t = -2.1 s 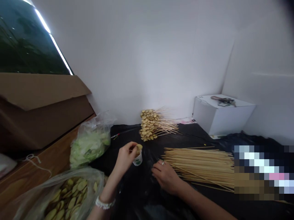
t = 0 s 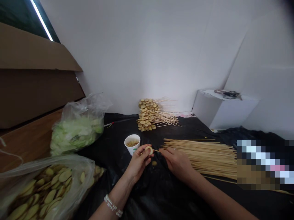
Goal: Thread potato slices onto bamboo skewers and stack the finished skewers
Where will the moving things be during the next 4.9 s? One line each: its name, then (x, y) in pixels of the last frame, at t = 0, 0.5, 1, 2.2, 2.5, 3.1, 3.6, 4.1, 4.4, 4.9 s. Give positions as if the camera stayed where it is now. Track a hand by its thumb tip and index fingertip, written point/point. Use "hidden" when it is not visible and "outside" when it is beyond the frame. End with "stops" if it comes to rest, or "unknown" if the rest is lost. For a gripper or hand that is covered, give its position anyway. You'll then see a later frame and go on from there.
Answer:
bamboo skewer: (159, 151) (159, 152) (159, 152) (160, 156) (159, 157) (160, 155) (160, 155) (161, 157) (160, 158) (161, 155)
left hand: (152, 149)/(151, 146) (153, 150)/(152, 145) (153, 150)/(152, 148) (156, 152)/(155, 154) (156, 153)/(157, 155) (152, 149)/(152, 152) (153, 150)/(154, 154) (155, 151)/(155, 155) (156, 152)/(156, 155) (152, 149)/(154, 152)
right hand: (165, 156)/(159, 151) (165, 156)/(159, 152) (165, 156)/(159, 152) (165, 160)/(162, 163) (165, 160)/(162, 163) (164, 157)/(163, 162) (165, 158)/(163, 162) (164, 158)/(163, 163) (163, 158)/(163, 166) (165, 157)/(164, 161)

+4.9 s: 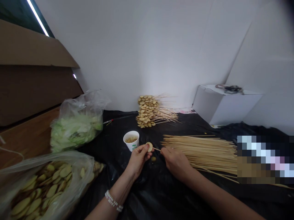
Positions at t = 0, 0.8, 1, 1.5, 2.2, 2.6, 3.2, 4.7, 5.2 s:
round potato slice: (149, 147) (152, 150) (153, 149) (150, 149) (153, 149) (152, 150) (155, 151) (154, 147) (152, 150)
white paper cup: (131, 141) (131, 141) (131, 141) (131, 141) (131, 141) (131, 141) (131, 141) (138, 147) (138, 148)
left hand: (151, 145)/(152, 148) (154, 147)/(155, 151) (155, 146)/(156, 151) (153, 146)/(154, 150) (155, 147)/(156, 152) (156, 148)/(156, 153) (157, 149)/(158, 154) (133, 147)/(138, 140) (135, 148)/(139, 139)
right hand: (164, 153)/(163, 157) (162, 155)/(161, 162) (160, 153)/(161, 160) (163, 155)/(162, 160) (164, 155)/(161, 160) stops

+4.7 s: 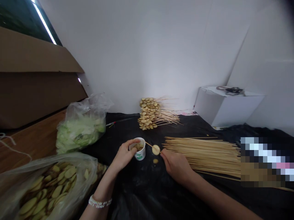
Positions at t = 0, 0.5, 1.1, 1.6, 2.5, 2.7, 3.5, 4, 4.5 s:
bamboo skewer: (161, 153) (159, 154) (160, 152) (160, 152) (162, 150) (162, 149) (172, 147) (169, 152) (168, 152)
round potato slice: (156, 150) (154, 152) (155, 150) (155, 150) (157, 147) (157, 146) (167, 146) (164, 151) (163, 151)
round potato slice: hidden hidden hidden hidden (133, 135) (133, 135) (151, 153) (145, 148) (144, 148)
white paper cup: (140, 149) (141, 150) (143, 151) (142, 152) (132, 143) stops
left hand: (135, 150)/(140, 142) (137, 150)/(141, 142) (136, 152)/(145, 149) (136, 156)/(143, 152) (132, 137)/(129, 137) (132, 136)/(130, 134) (154, 152)/(153, 151) (145, 148)/(145, 146) (145, 148)/(145, 146)
right hand: (162, 155)/(162, 159) (162, 156)/(162, 161) (162, 155)/(162, 159) (162, 155)/(162, 160) (164, 152)/(164, 157) (164, 153)/(162, 156) (175, 147)/(172, 151) (172, 152)/(172, 158) (171, 153)/(172, 159)

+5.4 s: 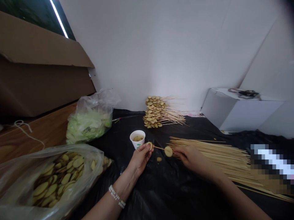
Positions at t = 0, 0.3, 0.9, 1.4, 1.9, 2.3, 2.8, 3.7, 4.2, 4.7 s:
bamboo skewer: (174, 153) (173, 153) (171, 157) (171, 156) (170, 157) (170, 154) (169, 153) (169, 155) (169, 156) (169, 158)
round potato slice: (169, 151) (168, 151) (166, 154) (166, 154) (165, 154) (165, 152) (164, 151) (164, 153) stops
left hand: (151, 145)/(152, 144) (151, 145)/(152, 144) (154, 146)/(154, 145) (154, 146)/(154, 146) (155, 147)/(155, 147) (153, 145)/(154, 145) (152, 145)/(154, 146) (154, 146)/(155, 148) (155, 147)/(156, 149) (158, 148)/(158, 152)
right hand: (176, 153)/(177, 160) (176, 153)/(176, 160) (174, 155)/(174, 161) (172, 156)/(172, 162) (172, 156)/(172, 164) (172, 153)/(174, 162) (172, 154)/(172, 161) (172, 155)/(171, 162) (172, 157)/(171, 164) (171, 159)/(169, 165)

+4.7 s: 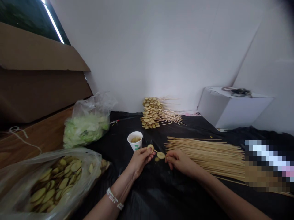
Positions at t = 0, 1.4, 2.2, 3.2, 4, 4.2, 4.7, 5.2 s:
bamboo skewer: (166, 158) (167, 148) (166, 150) (165, 150) (165, 150) (165, 150) (165, 150) (168, 147)
round potato slice: (161, 155) (162, 146) (160, 147) (160, 147) (160, 147) (160, 148) (160, 147) (163, 144)
round potato slice: (150, 149) (155, 141) (153, 144) (153, 144) (153, 144) (153, 144) (153, 144) (155, 140)
round potato slice: hidden hidden hidden hidden (138, 136) (138, 139) (139, 139) (145, 140)
white paper cup: (135, 141) (135, 141) (140, 145) (139, 144) (139, 150) stops
left hand: (155, 149)/(155, 152) (156, 147)/(156, 152) (136, 149)/(142, 140) (138, 145)/(136, 148) (136, 138)/(135, 138) (137, 139)/(137, 138) (136, 139)/(138, 132) (141, 141)/(144, 140)
right hand: (168, 159)/(166, 165) (171, 151)/(166, 152) (168, 152)/(165, 154) (168, 152)/(165, 154) (168, 152)/(165, 154) (169, 152)/(165, 154) (168, 152)/(165, 154) (171, 150)/(167, 151)

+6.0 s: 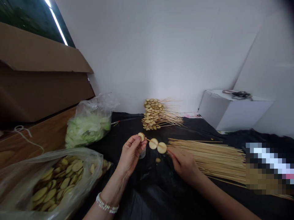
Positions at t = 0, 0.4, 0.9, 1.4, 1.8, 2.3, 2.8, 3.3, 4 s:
round potato slice: (162, 147) (162, 148) (161, 149) (161, 149) (160, 151) stops
left hand: (142, 138)/(141, 137) (142, 139)/(142, 137) (142, 139)/(143, 136) (142, 139)/(142, 136) (144, 139)/(143, 136) (146, 141)/(145, 137) (143, 139)/(143, 137) (146, 141)/(146, 140) (147, 142)/(148, 141)
right hand: (171, 153)/(165, 150) (171, 154)/(165, 150) (171, 154)/(165, 151) (171, 155)/(165, 152) (169, 156)/(163, 155) (170, 156)/(165, 158) (168, 157)/(163, 158) (168, 156)/(166, 163) (168, 156)/(166, 162)

